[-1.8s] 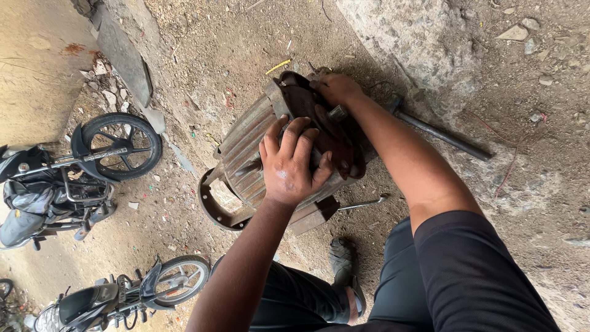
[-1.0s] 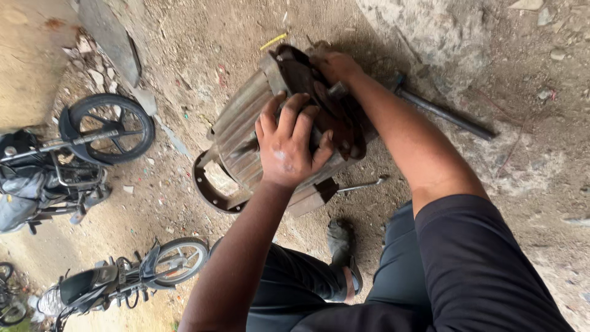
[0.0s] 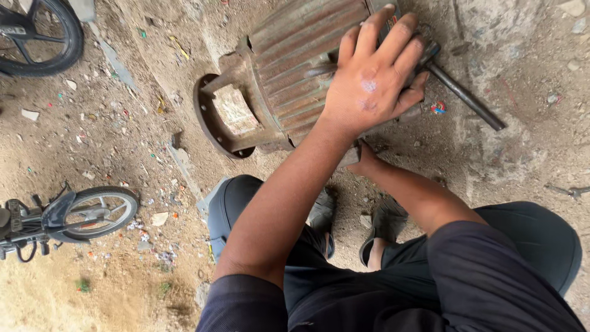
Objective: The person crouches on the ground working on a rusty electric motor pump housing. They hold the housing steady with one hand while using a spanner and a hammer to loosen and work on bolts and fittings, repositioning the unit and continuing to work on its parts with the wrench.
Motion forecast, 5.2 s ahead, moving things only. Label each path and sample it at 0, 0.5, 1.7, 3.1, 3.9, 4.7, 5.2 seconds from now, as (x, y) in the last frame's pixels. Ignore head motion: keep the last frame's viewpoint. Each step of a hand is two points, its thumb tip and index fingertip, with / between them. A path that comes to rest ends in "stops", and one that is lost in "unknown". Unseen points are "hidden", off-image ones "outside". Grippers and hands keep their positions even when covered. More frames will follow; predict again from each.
silver offset ring spanner: (367, 148) (469, 145) (466, 111) (440, 103) (426, 108) (438, 117) (415, 21)
left hand: (421, 78)/(416, 40) (423, 78)/(415, 38) (414, 72)/(408, 34) (403, 67)/(401, 30) (400, 64)/(396, 29) (404, 57)/(403, 9) (401, 58)/(405, 8)
right hand: (335, 160)/(336, 142) (454, 142)/(453, 125) (456, 94)/(452, 86) (425, 77)/(404, 103) (403, 88)/(398, 119) (426, 110)/(404, 109) (382, 25)/(394, 14)

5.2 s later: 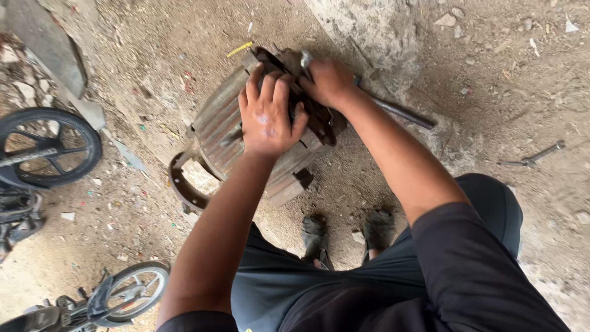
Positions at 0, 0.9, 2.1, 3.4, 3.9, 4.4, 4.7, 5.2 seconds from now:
silver offset ring spanner: (311, 76) (418, 28) (351, 140) (313, 79) (310, 91) (307, 107) (305, 93) (342, 127)
right hand: (299, 80)/(306, 69) (408, 33)/(416, 7) (348, 144)/(347, 130) (315, 86)/(321, 74) (314, 102)/(318, 86) (320, 113)/(318, 108) (310, 109)/(309, 96) (341, 118)/(333, 133)

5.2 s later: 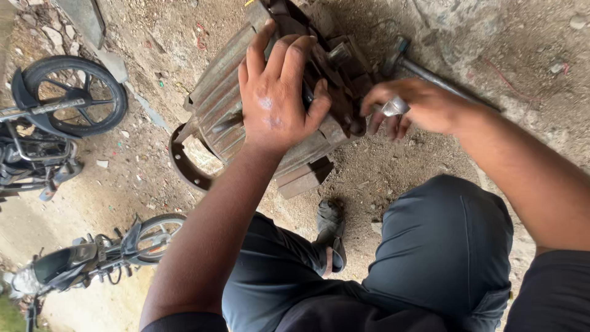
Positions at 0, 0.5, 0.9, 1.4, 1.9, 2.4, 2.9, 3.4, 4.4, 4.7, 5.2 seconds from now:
silver offset ring spanner: (378, 109) (373, 142) (394, 122) (387, 136) (358, 55) (346, 73) (345, 69) (325, 69) (330, 72) (332, 80) (381, 152)
left hand: (319, 84)/(306, 35) (325, 83)/(308, 36) (323, 84)/(310, 38) (323, 81)/(310, 42) (321, 85)/(308, 41) (323, 87)/(309, 43) (319, 86)/(306, 44) (322, 87)/(309, 35) (330, 33)/(307, 14) (340, 67)/(331, 50) (356, 92)/(358, 66)
right hand: (378, 96)/(365, 115) (381, 169)/(372, 154) (383, 152)/(388, 145) (368, 142)/(371, 122) (353, 69)/(361, 57) (344, 84)/(359, 66) (345, 88)/(350, 73) (357, 114)/(351, 91) (358, 107)/(351, 93) (357, 113)/(356, 97) (362, 122)/(358, 105)

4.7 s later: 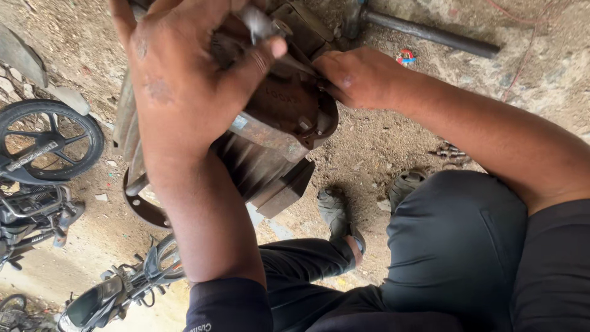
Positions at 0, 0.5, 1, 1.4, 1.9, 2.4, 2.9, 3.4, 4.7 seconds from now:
silver offset ring spanner: (288, 59) (366, 132) (362, 145) (395, 134) (381, 135) (393, 142) (351, 119) (350, 123) (358, 86)
left hand: (272, 52)/(252, 32) (298, 86)/(288, 48) (274, 52)/(256, 19) (281, 51)/(261, 19) (280, 65)/(257, 52) (280, 50)/(254, 48) (260, 51)/(246, 52) (264, 69)/(252, 66) (263, 69)/(252, 67)
right hand: (327, 91)/(321, 72) (336, 101)/(325, 83) (349, 110)/(329, 87) (359, 99)/(343, 85) (348, 113)/(338, 80) (353, 113)/(343, 77) (325, 119)/(341, 131) (344, 101)/(357, 102) (332, 71)/(350, 99)

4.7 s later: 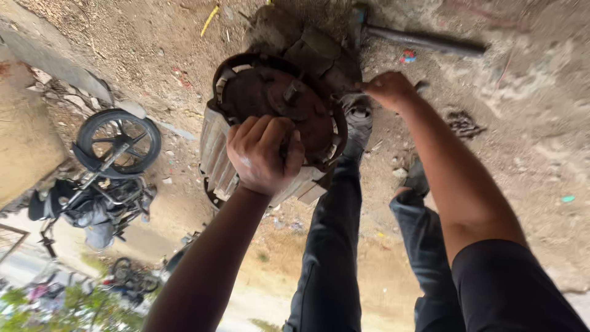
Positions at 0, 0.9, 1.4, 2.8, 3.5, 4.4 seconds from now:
silver offset ring spanner: (371, 89) (371, 107) (376, 116) (279, 103) hidden hidden
left hand: (296, 131)/(289, 129) (306, 124)/(301, 120) (314, 107)/(313, 103) (294, 66)/(288, 73) (311, 100)/(308, 110) (315, 91)/(310, 94)
right hand: (347, 82)/(366, 99) (362, 93)/(376, 120) (356, 114)/(371, 116) (276, 108)/(278, 99) (257, 166)/(261, 162) (252, 152)/(258, 139)

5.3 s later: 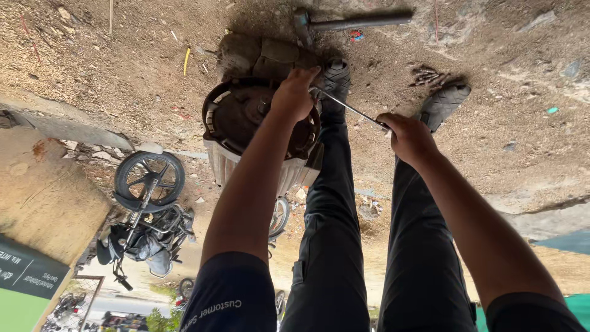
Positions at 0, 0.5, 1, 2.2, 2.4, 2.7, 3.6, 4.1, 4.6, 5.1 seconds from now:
silver offset ring spanner: (352, 109) (346, 91) (344, 92) (278, 110) (279, 112) (279, 118) (346, 113) (346, 98) stops
left hand: (309, 98)/(317, 70) (294, 99)/(301, 90) (289, 104)/(299, 96) (270, 80)/(269, 75) (292, 92)/(293, 84) (295, 117)/(302, 94) (304, 107)/(305, 101) (287, 100)/(298, 92) (288, 101)/(299, 98) (290, 109)/(290, 106)
right hand: (393, 130)/(380, 116) (357, 95)/(351, 86) (354, 94)/(352, 86) (242, 134)/(239, 116) (249, 131)/(241, 120) (256, 142)/(253, 140) (362, 120)/(358, 113) (366, 99)/(359, 96) (374, 100)/(368, 95) (373, 102)/(372, 94)

